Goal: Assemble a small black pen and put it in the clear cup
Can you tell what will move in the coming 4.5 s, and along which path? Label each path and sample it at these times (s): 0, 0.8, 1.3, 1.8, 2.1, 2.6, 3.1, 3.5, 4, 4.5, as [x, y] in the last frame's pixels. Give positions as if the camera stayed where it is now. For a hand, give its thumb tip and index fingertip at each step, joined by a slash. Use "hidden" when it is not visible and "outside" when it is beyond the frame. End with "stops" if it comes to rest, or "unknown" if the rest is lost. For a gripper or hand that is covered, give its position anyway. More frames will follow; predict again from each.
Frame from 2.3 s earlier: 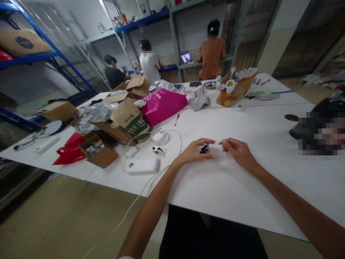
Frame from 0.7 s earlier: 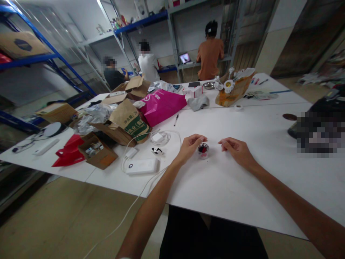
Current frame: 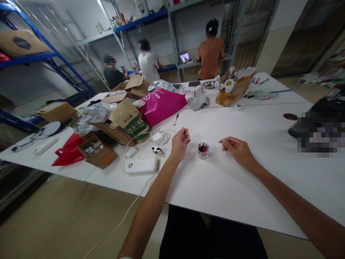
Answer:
small clear plastic cup: [203, 150] [203, 150] [203, 150] [203, 150] [203, 150] [203, 150] [203, 149] [195, 140] [192, 138] [192, 138]
left hand: [185, 127]/[187, 130] [186, 128]/[188, 131] [186, 127]/[187, 131] [186, 127]/[187, 131] [186, 127]/[187, 131] [188, 128]/[189, 132] [210, 158]/[210, 140] [203, 145]/[199, 137] [177, 125]/[181, 127] [176, 126]/[181, 130]
right hand: [222, 141]/[220, 144] [222, 141]/[219, 145] [222, 141]/[220, 144] [222, 141]/[220, 144] [222, 141]/[220, 144] [222, 140]/[220, 144] [223, 139]/[222, 140] [221, 142]/[222, 141] [216, 137]/[217, 137] [187, 137]/[190, 136]

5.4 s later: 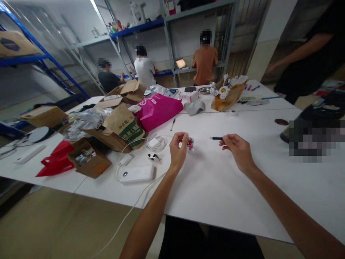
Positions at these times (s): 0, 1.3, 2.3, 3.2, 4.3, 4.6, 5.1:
small black pen: [218, 138] [209, 148] [210, 150] [210, 153] [210, 152] [210, 154] [207, 156]
left hand: [187, 134]/[187, 136] [208, 151]/[208, 148] [209, 154]/[210, 151] [210, 157]/[210, 158] [210, 156]/[211, 156] [210, 154]/[209, 161] [210, 153]/[204, 163]
right hand: [223, 138]/[223, 139] [214, 145]/[213, 154] [214, 145]/[215, 156] [211, 154]/[212, 157] [211, 151]/[217, 158] [212, 153]/[216, 158] [210, 157]/[211, 160]

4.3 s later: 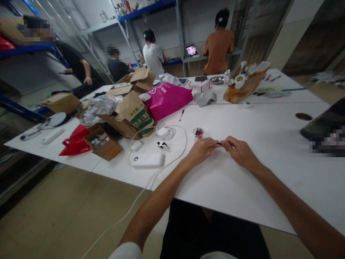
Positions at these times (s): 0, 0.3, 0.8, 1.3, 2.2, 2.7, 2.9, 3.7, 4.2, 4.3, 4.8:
small black pen: [220, 142] [220, 145] [217, 146] [219, 142] [219, 145] [216, 150] [218, 149] [219, 142] [220, 143] [219, 143] [205, 126]
left hand: [220, 147]/[221, 147] [221, 144]/[218, 151] [221, 143]/[214, 153] [219, 144]/[220, 143] [219, 148]/[217, 155] [216, 154]/[212, 159] [218, 152]/[212, 159] [217, 146]/[217, 144] [218, 144]/[216, 150] [218, 143]/[216, 150] [207, 128]/[207, 134]
right hand: [222, 142]/[226, 149] [222, 143]/[226, 149] [220, 147]/[221, 151] [221, 140]/[226, 150] [223, 149]/[222, 149] [220, 153]/[220, 156] [221, 149]/[223, 155] [223, 138]/[229, 151] [223, 141]/[226, 150] [223, 142]/[225, 150] [253, 153]/[253, 160]

